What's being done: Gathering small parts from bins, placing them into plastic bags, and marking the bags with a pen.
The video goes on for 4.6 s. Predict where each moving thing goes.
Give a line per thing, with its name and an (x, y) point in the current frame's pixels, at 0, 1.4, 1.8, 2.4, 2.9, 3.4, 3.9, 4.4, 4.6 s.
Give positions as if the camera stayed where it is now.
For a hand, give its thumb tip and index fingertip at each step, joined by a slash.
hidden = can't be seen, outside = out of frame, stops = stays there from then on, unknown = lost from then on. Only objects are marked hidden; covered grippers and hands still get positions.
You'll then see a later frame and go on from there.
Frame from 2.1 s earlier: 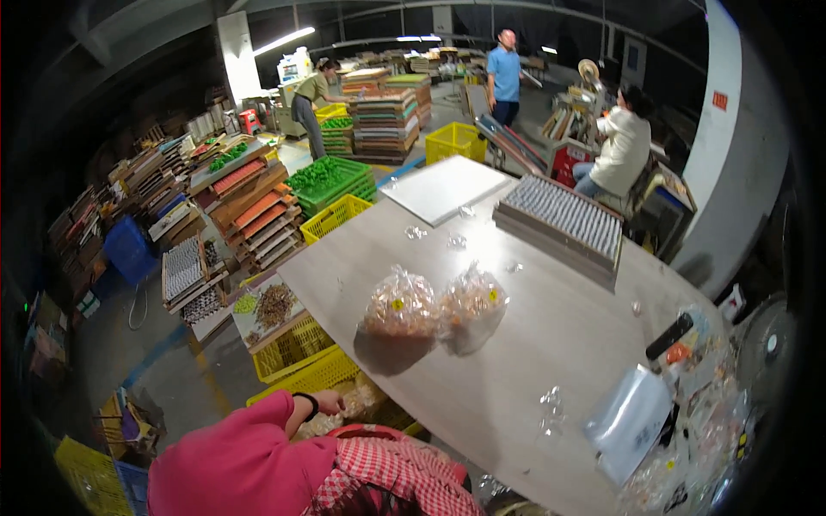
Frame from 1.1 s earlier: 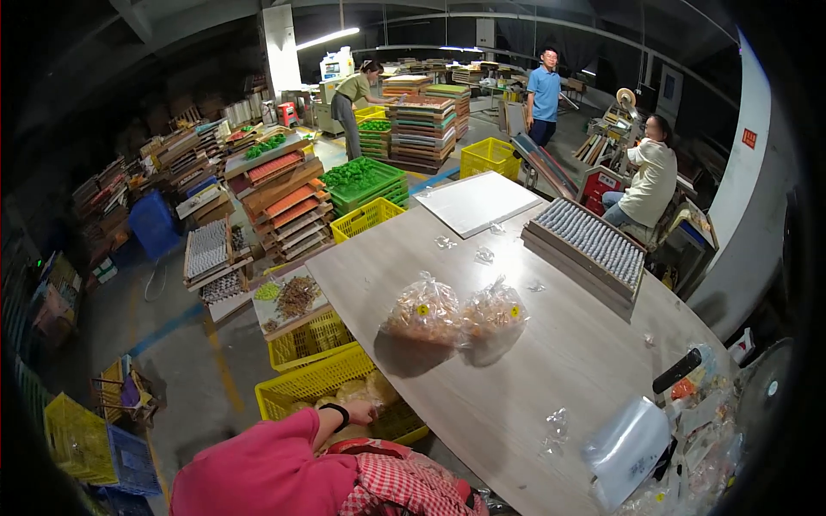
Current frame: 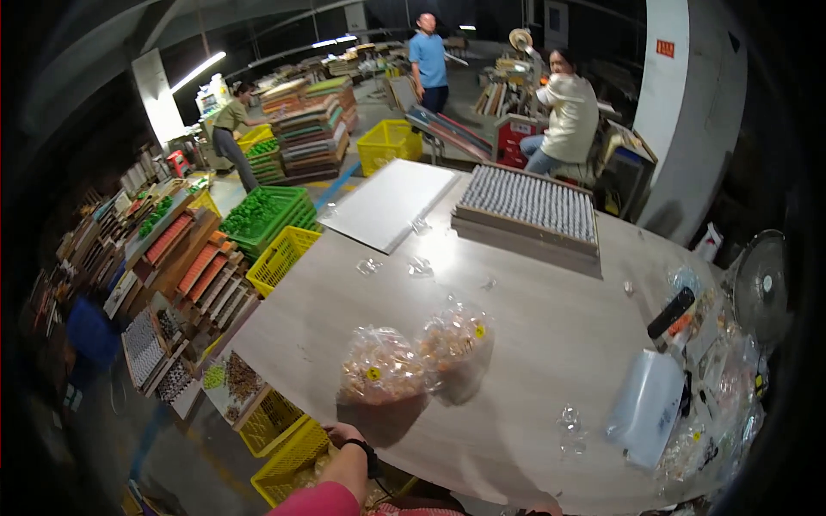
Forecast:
left hand: (323, 424)/(336, 431) (325, 391)/(325, 401) (311, 397)/(309, 405) (342, 428)/(344, 435) (325, 417)/(328, 423) (342, 436)/(312, 399) (340, 429)/(306, 391) (365, 345)/(347, 321) (368, 351)/(354, 347)
right hand: (556, 486)/(563, 483) (535, 507)/(529, 505) outside/(534, 514) (530, 493)/(528, 495) (532, 487)/(525, 502) (534, 484)/(527, 498) (534, 482)/(529, 495) (544, 474)/(542, 470) (542, 474)/(541, 467)

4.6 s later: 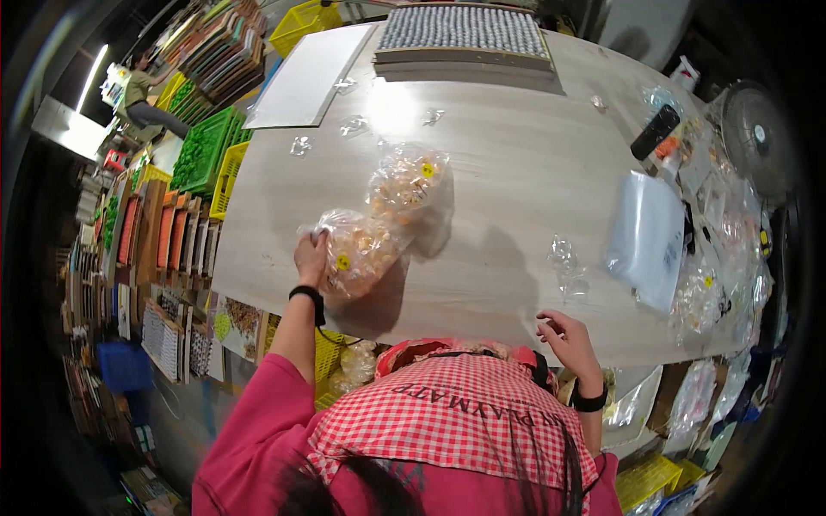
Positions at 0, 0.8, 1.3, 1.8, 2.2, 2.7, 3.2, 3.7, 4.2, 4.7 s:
larger clear bag of orange parts with yellow sticker: (356, 254) (483, 283) (486, 283) (483, 284) (482, 281) (481, 282) (487, 282) (484, 293) (480, 296) (482, 300)
smaller clear bag of orange parts with yellow sticker: (408, 184) (408, 184) (408, 184) (408, 184) (411, 182) (411, 182) (442, 219) stops
left hand: (326, 232)/(314, 233) (451, 253)/(451, 249) (451, 235)/(452, 225) (462, 244)/(455, 241) (398, 185)/(386, 172) (386, 162)/(390, 168) (408, 187)/(406, 181) (474, 259)/(467, 252) (461, 268)/(455, 258) (458, 265)/(458, 257)
right hand: (543, 327)/(542, 318) (522, 301)/(522, 292) (527, 290)/(525, 282) (509, 278)/(507, 271) (511, 282)/(508, 274) (513, 284)/(509, 276) (513, 265)/(508, 255) (486, 250)/(482, 240) (472, 261)/(466, 252) (466, 265)/(467, 256)

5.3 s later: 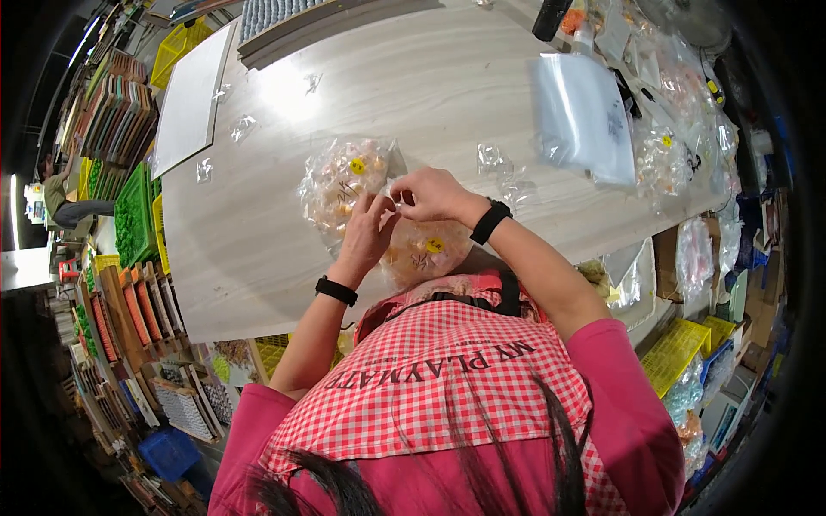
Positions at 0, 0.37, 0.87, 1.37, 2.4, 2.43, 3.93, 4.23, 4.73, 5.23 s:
right hand: (403, 208)/(401, 201) (399, 209)/(400, 203) (405, 206)/(406, 199) (395, 201)/(395, 197) (398, 200)/(399, 191) (398, 198)/(399, 189) (409, 178)/(412, 173) (409, 199)/(404, 185) (411, 202)/(408, 195) (465, 186)/(450, 184)

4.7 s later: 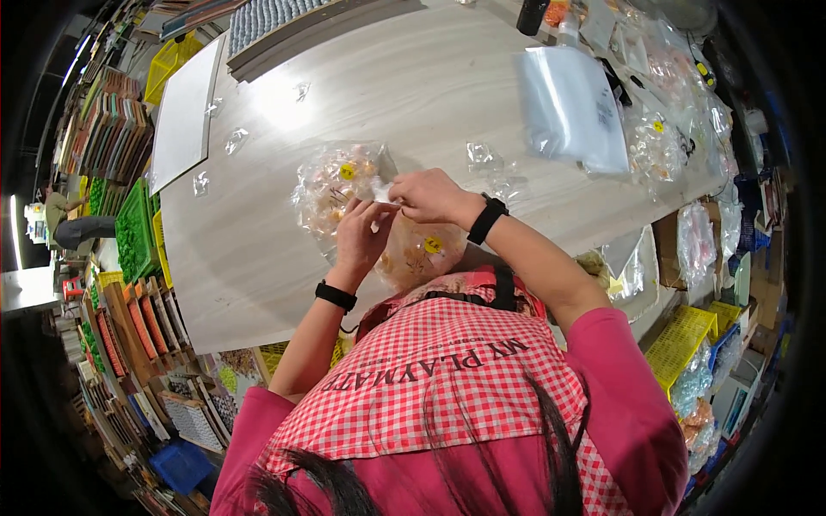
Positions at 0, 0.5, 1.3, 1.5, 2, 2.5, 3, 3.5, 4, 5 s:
larger clear bag of orange parts with yellow sticker: (421, 243) (424, 234) (422, 217) (432, 195) (446, 171) (447, 163) stops
smaller clear bag of orange parts with yellow sticker: (336, 184) (336, 184) (336, 184) (336, 184) (335, 192) (352, 195) (355, 204) (370, 243) stops
left hand: (391, 217)/(389, 206) (375, 219)/(374, 216) (311, 207)/(334, 208) (312, 185)/(329, 176) (314, 187)/(301, 171) (327, 206)/(324, 199) (327, 211)/(323, 198) (354, 261)/(355, 244) (354, 258)/(347, 255) (362, 268)/(357, 263)
right hand: (402, 205)/(399, 198) (454, 186)/(439, 184) (501, 143)/(480, 159) (540, 121)/(507, 135) (521, 108)/(503, 115) (503, 126)/(495, 118) (423, 191)/(412, 182) (387, 244)/(373, 233) (363, 256)/(351, 249) (368, 252)/(365, 250)

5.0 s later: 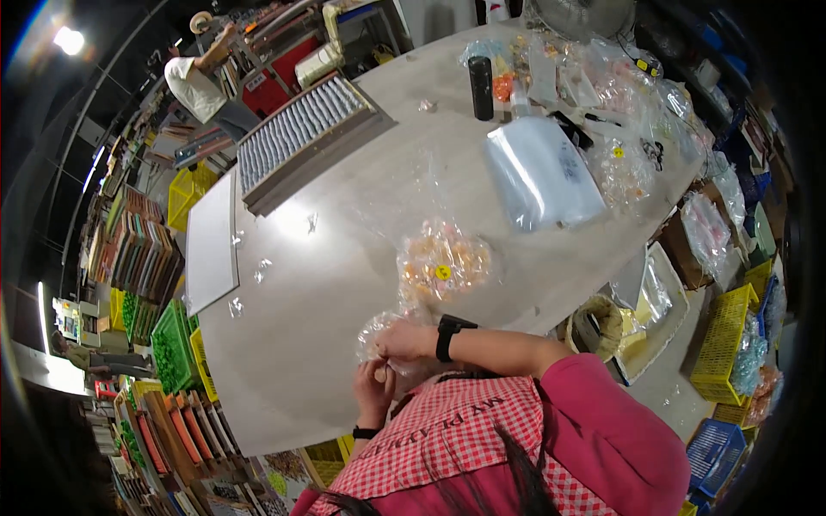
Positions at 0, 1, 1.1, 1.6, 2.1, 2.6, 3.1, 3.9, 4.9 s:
smaller clear bag of orange parts with yellow sticker: (394, 348) (411, 371) (411, 371) (406, 366) (405, 371) (406, 363) (401, 365) (404, 364) (405, 350)
left hand: (389, 369)/(384, 365) (376, 376)/(369, 372) (376, 375)/(370, 370) (383, 367)/(381, 362) (375, 370)/(370, 366) (381, 371)/(378, 365) (401, 366)/(397, 356) (389, 361)/(393, 346) (373, 362)/(373, 364)
right hand: (392, 355)/(389, 353) (378, 369)/(381, 364) (378, 367)/(381, 362) (388, 362)/(391, 354) (381, 353)/(380, 348) (385, 344)/(384, 334) (404, 341)/(397, 337) (417, 335)/(405, 326) (411, 301)/(412, 301)

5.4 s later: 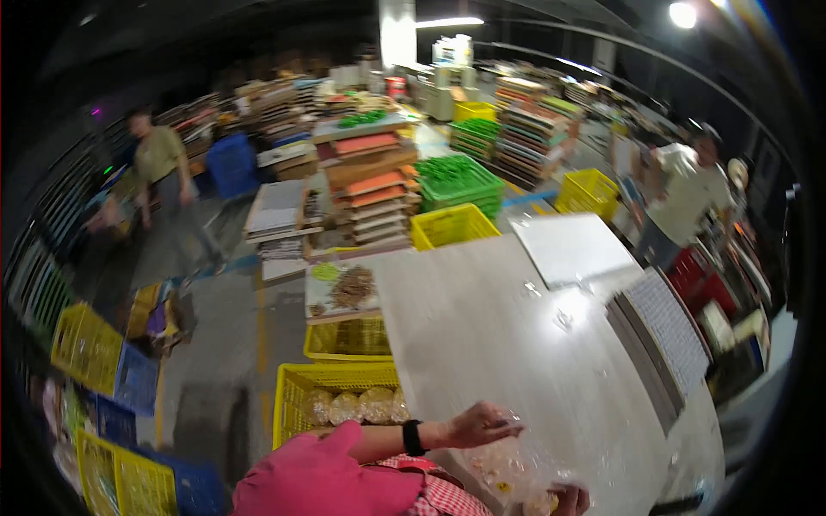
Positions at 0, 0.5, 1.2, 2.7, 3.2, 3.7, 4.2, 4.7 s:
larger clear bag of orange parts with yellow sticker: (561, 496) (561, 496) (561, 496) outside (514, 509) (510, 504) (507, 505) (519, 499)
smaller clear bag of orange parts with yellow sticker: (510, 475) (526, 497) outside hidden hidden hidden hidden hidden
left hand: (517, 433)/(517, 431) (537, 502)/(566, 495) (652, 479)/(665, 478) (586, 511)/outside (567, 503)/(545, 503) (572, 502)/(547, 502) (521, 502)/(524, 508) (537, 475)/(543, 481)
right hand: (568, 491)/(561, 484) (553, 503)/(560, 497) outside (536, 407)/(535, 378) (479, 366)/(479, 335) (505, 432)/(521, 404) (526, 494)/(551, 476) outside/(565, 512)

